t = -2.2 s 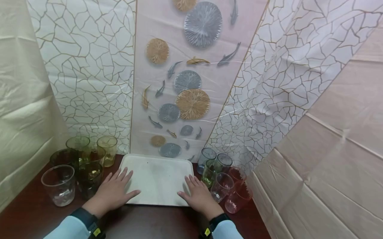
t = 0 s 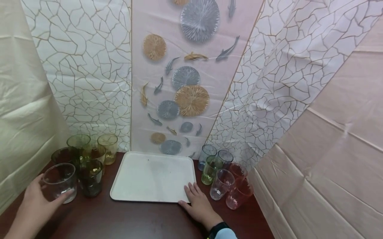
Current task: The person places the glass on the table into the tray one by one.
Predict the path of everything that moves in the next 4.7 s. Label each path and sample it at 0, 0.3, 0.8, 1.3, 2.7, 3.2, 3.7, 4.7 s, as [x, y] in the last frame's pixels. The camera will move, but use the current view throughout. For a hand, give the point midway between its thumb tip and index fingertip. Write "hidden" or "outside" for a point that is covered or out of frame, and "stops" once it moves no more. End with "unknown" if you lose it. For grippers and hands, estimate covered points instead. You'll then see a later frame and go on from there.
wide clear glass: [61, 183] [61, 183] [59, 191] [88, 203] [128, 148] [133, 145] stops
left hand: [64, 180] [64, 179] [65, 187] [93, 199] [132, 146] [133, 142] [133, 144] [133, 147]

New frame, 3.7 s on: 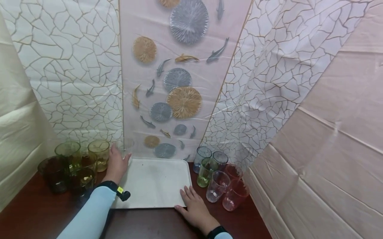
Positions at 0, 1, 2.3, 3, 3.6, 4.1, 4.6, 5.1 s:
smoky gray glass: [81, 185] [81, 185] [81, 185] [81, 184] [103, 176] [119, 164] stops
left hand: [126, 147] [127, 150] [78, 183] [82, 178] [106, 169] [122, 160] stops

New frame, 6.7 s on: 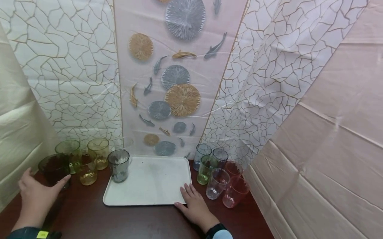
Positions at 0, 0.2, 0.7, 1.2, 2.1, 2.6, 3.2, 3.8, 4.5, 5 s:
smoky gray glass: [55, 170] [55, 171] [54, 172] [60, 182] [110, 180] stops
left hand: [53, 172] [57, 168] [57, 171] [65, 176] [117, 178] [118, 180] [118, 179] [119, 187] stops

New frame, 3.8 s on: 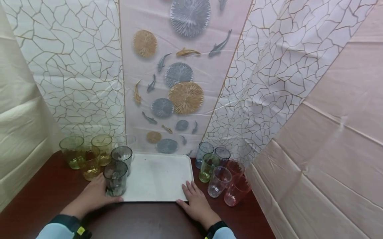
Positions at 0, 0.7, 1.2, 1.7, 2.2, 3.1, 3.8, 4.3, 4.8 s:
pink glass: [238, 191] [238, 191] [238, 191] [238, 191] [237, 190] [193, 184] [152, 155] [148, 146] [145, 149]
right hand: [183, 191] [185, 190] [216, 194] [242, 196] [239, 186] [195, 181] [156, 152] [152, 144] [150, 147]

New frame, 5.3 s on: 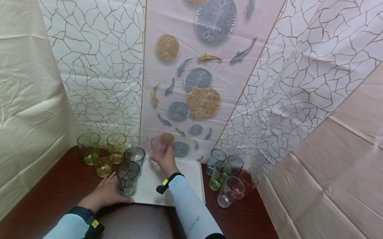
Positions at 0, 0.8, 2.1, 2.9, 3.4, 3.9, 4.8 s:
tall clear glass: [230, 191] [230, 191] [231, 191] [191, 177] [162, 168] [155, 165] [154, 165]
right hand: [163, 150] [210, 195] [233, 188] [195, 172] [167, 162] [160, 160] [160, 163]

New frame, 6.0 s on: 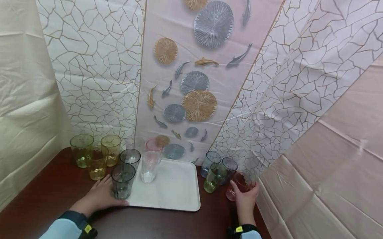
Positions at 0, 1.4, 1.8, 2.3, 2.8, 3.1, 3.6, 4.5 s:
pink glass: [239, 186] [208, 191] [172, 184] [150, 179] [145, 183] stops
right hand: [248, 180] [212, 184] [176, 177] [153, 174] [148, 178] [148, 178] [165, 182] [219, 173]

